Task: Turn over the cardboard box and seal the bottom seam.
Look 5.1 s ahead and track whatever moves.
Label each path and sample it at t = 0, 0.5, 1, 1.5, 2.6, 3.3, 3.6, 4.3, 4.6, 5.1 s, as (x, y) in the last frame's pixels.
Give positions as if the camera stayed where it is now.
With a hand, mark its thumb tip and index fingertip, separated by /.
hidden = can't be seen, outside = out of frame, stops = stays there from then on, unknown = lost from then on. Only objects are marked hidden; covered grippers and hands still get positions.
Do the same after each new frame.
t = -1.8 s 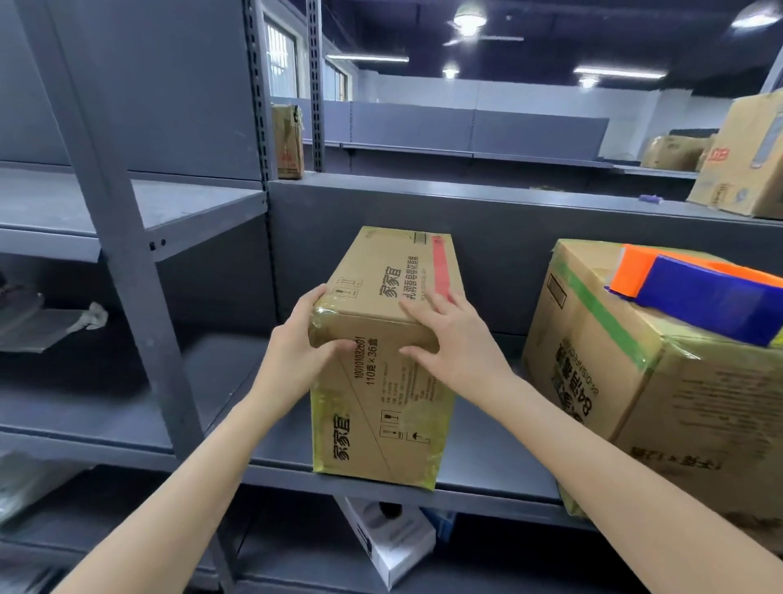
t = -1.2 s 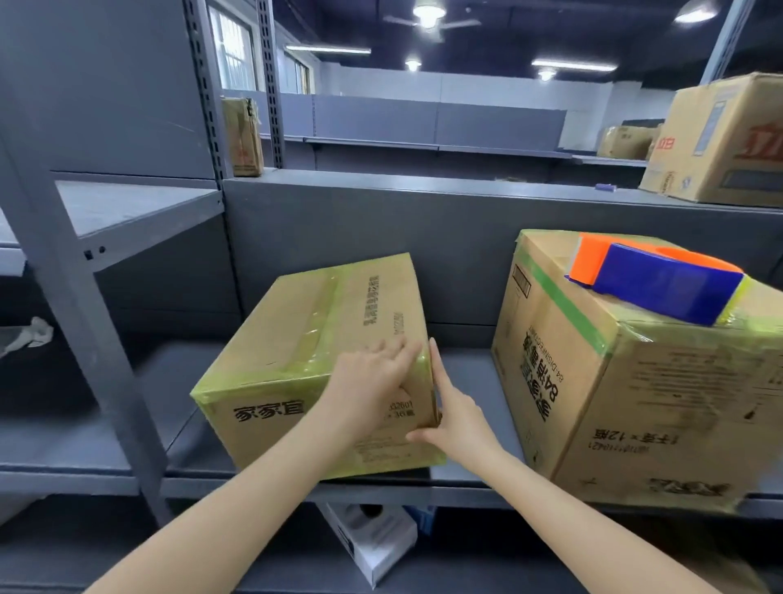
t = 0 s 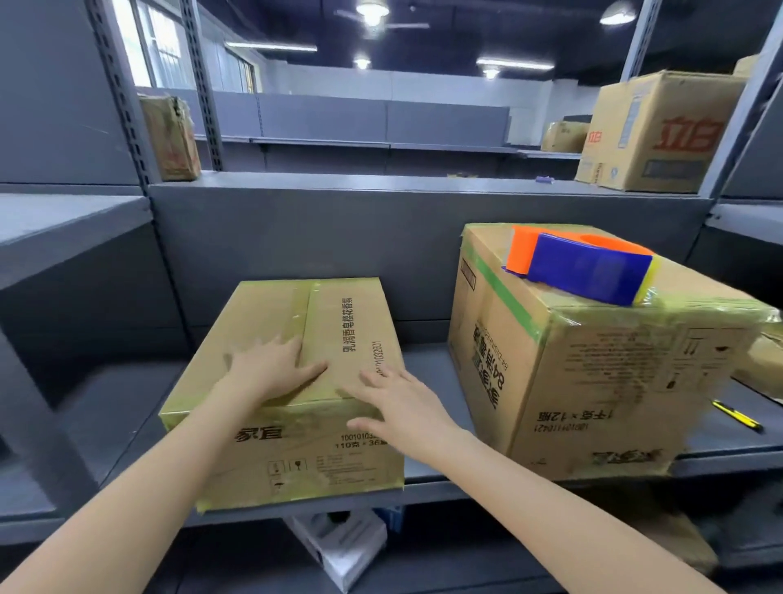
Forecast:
cardboard box with pink stripe: (291, 386) (285, 419) (279, 429) (284, 422) (300, 412) stops
orange and blue tape dispenser: (580, 265) (580, 265) (580, 265) (580, 265) (558, 259) (472, 239) (353, 278) (293, 334) (291, 335) (294, 323)
left hand: (327, 360)/(304, 338) (338, 383)/(304, 386) (277, 373)/(275, 340) (309, 380)/(282, 351) (496, 259)/(528, 242) (415, 236)/(419, 245) (291, 276)/(291, 284) (247, 340)/(235, 338) (236, 340)/(237, 340) (154, 319)/(152, 334)
right hand: (348, 413)/(337, 373) (439, 368)/(391, 358) (261, 435)/(288, 377) (347, 386)/(327, 360) (557, 252)/(589, 243) (474, 213)/(489, 211) (346, 242)/(349, 240) (259, 314)/(278, 293) (289, 325)/(256, 285) (297, 307)/(255, 286)

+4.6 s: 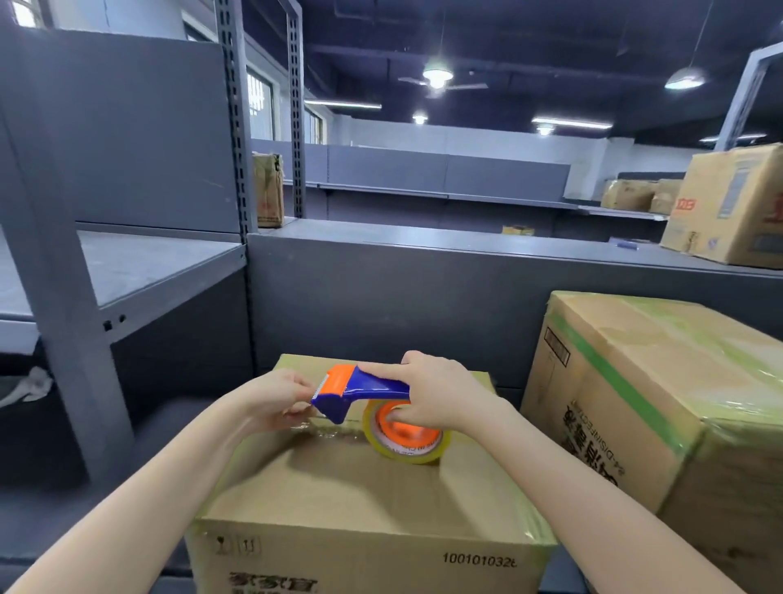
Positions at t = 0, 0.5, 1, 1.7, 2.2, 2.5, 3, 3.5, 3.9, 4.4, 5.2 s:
cardboard box with pink stripe: (371, 487) (371, 487) (371, 487) (385, 492) (385, 493) (380, 491) (378, 500) (362, 503) (334, 503) (332, 503) (318, 500)
orange and blue tape dispenser: (383, 408) (386, 396) (384, 402) (384, 404) (386, 406) (410, 405) (457, 417) (447, 417) (427, 416) (509, 432) (530, 437)
left hand: (322, 403)/(323, 404) (244, 371)/(241, 387) (242, 406)/(230, 422) (290, 402)/(300, 387) (331, 427)/(318, 385) (331, 430)/(318, 386) (335, 434)/(320, 392) (397, 452)/(372, 398) (376, 459)/(351, 398) (387, 452)/(352, 397) (456, 478)/(419, 410)
right hand: (384, 397)/(354, 350) (391, 377)/(349, 349) (386, 383)/(344, 362) (388, 384)/(341, 369) (391, 387)/(342, 374) (415, 388)/(367, 367) (452, 392)/(401, 383) (440, 395)/(392, 381) (427, 396)/(381, 379) (499, 405)/(441, 391) (518, 415)/(463, 388)

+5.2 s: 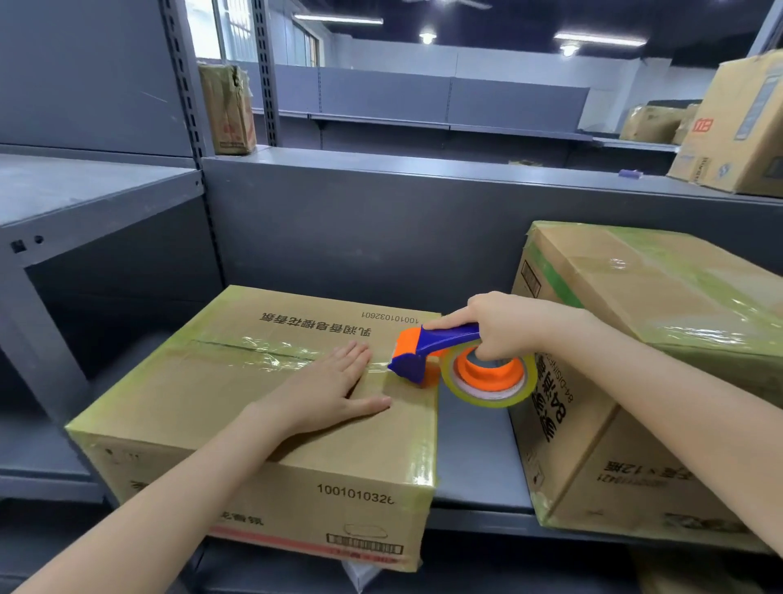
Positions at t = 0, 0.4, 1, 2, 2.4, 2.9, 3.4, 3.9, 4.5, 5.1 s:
cardboard box with pink stripe: (272, 423) (245, 422) (248, 425) (244, 420) (255, 429) (260, 430) (316, 432) (326, 440) (326, 448) (321, 447)
orange and blue tape dispenser: (462, 361) (508, 388) (476, 380) (466, 347) (347, 334) (313, 327) stops
left hand: (393, 402)/(375, 340) (376, 402)/(356, 339) (401, 389)/(404, 349) (396, 391)/(391, 344) (283, 362)/(279, 330) (206, 347)/(184, 319) (229, 377)/(201, 390) (236, 351)/(225, 357) (297, 404)/(283, 383) (293, 395)/(305, 360)
right hand: (470, 344)/(416, 317) (502, 362)/(447, 331) (473, 346)/(420, 332) (453, 342)/(444, 289) (368, 376)/(353, 322) (369, 373)/(396, 311) (407, 353)/(424, 294) (381, 359)/(395, 318) (384, 371)/(368, 353) (245, 523)/(283, 407)

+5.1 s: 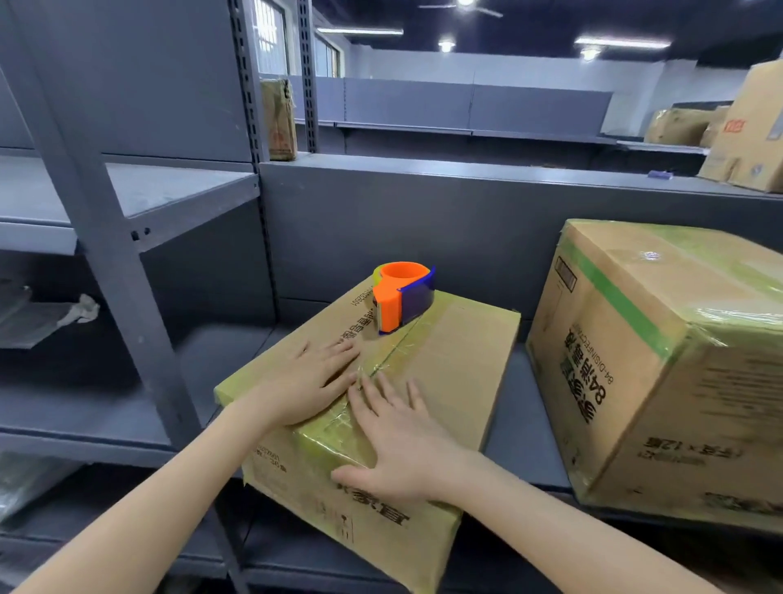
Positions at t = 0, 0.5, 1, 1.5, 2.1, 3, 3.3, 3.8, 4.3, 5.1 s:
cardboard box with pink stripe: (373, 423) (392, 382) (404, 379) stops
orange and blue tape dispenser: (403, 294) (403, 294) (403, 294) (374, 238) (367, 228) (390, 267) (403, 263) (385, 273) (329, 322) (321, 340)
left hand: (356, 370)/(362, 341) (384, 339)/(379, 327) (391, 291)/(375, 281) (389, 291)/(377, 281) (381, 278)/(373, 267) (361, 306)/(363, 319) (364, 304)/(368, 315) (352, 319)/(356, 330) (254, 348)/(259, 360) (284, 365)/(271, 405)
right hand: (328, 472)/(350, 378) (405, 410)/(389, 351) (418, 313)/(416, 306) (405, 276)/(391, 252) (401, 270)/(408, 266) (396, 290)/(395, 276) (408, 286)/(402, 274) (401, 328)/(371, 271) (387, 354)/(343, 317) (382, 361)/(342, 332)

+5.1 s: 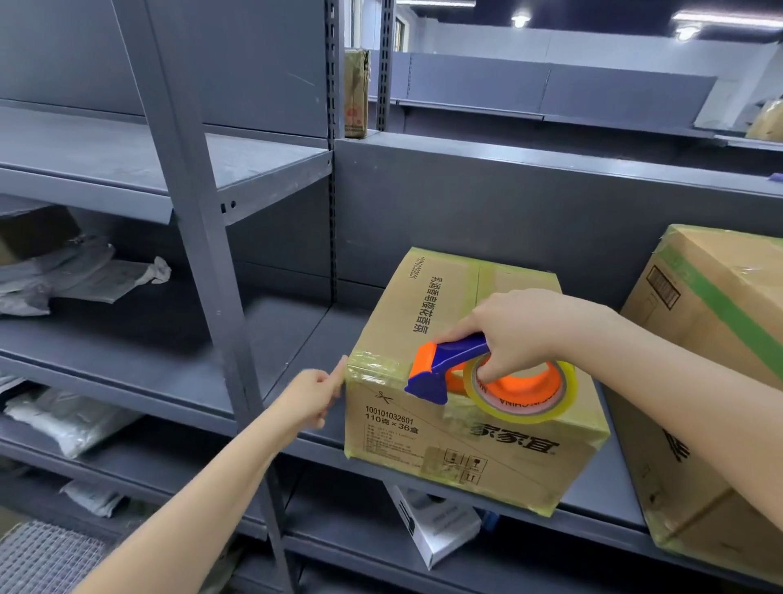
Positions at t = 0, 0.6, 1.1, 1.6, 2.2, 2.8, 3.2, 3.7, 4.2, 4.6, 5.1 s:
cardboard box with pink stripe: (471, 382) (470, 382) (464, 380) (458, 378) (451, 378) (440, 376) (434, 377) (435, 376) stops
orange and blue tape dispenser: (489, 374) (488, 376) (476, 372) (555, 395) (548, 394) (605, 429) (601, 430) (683, 464) (680, 472) (707, 494) (681, 476)
left hand: (350, 353)/(335, 393) (394, 390)/(391, 362) (379, 381)/(373, 358) (369, 390)/(373, 355) (440, 403)/(443, 373) (416, 403)/(418, 370) (473, 443)/(482, 394) (474, 431)/(477, 393) (541, 446)/(536, 414) (539, 443)/(535, 415) (512, 444)/(538, 415)
right hand: (462, 366)/(419, 329) (462, 367)/(417, 333) (449, 360)/(410, 328) (510, 396)/(476, 347) (500, 386)/(468, 347) (561, 417)/(516, 365) (545, 414)/(517, 372) (632, 443)/(583, 385) (633, 452)/(585, 391) (669, 474)/(618, 410) (624, 451)/(578, 399)

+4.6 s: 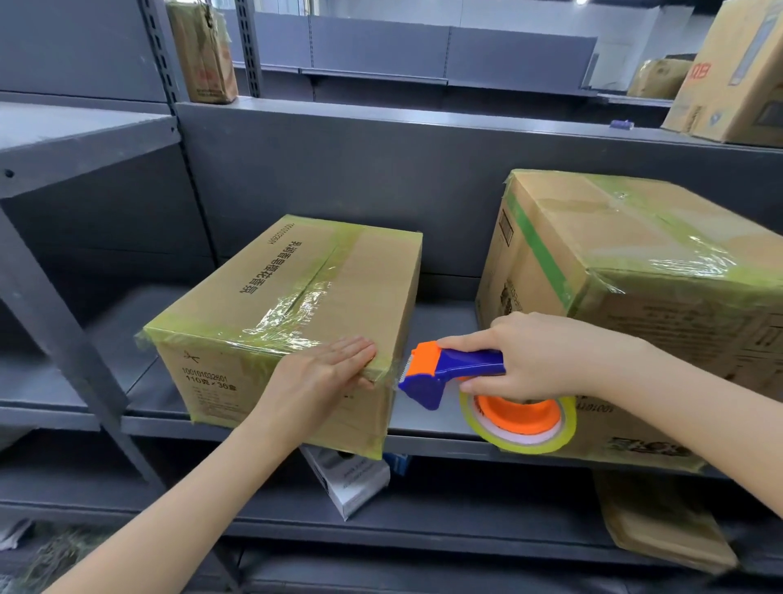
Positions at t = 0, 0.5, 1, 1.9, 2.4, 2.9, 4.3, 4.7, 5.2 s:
orange and blue tape dispenser: (487, 392) (471, 382) (451, 418) (370, 278) (309, 279) stops
left hand: (368, 377)/(370, 354) (354, 384)/(373, 354) (341, 390)/(372, 355) (358, 361)/(358, 332) (149, 333)/(162, 367) (179, 345)/(171, 369) (262, 338)/(252, 312) (293, 352)/(290, 332) (405, 352)/(405, 330)
right hand: (452, 380)/(422, 335) (422, 369)/(392, 331) (401, 415)/(385, 371) (372, 309)/(377, 247) (271, 298)/(274, 257) (202, 358)/(186, 320) (325, 355)/(308, 324) (331, 360)/(304, 328) (440, 337)/(398, 320)

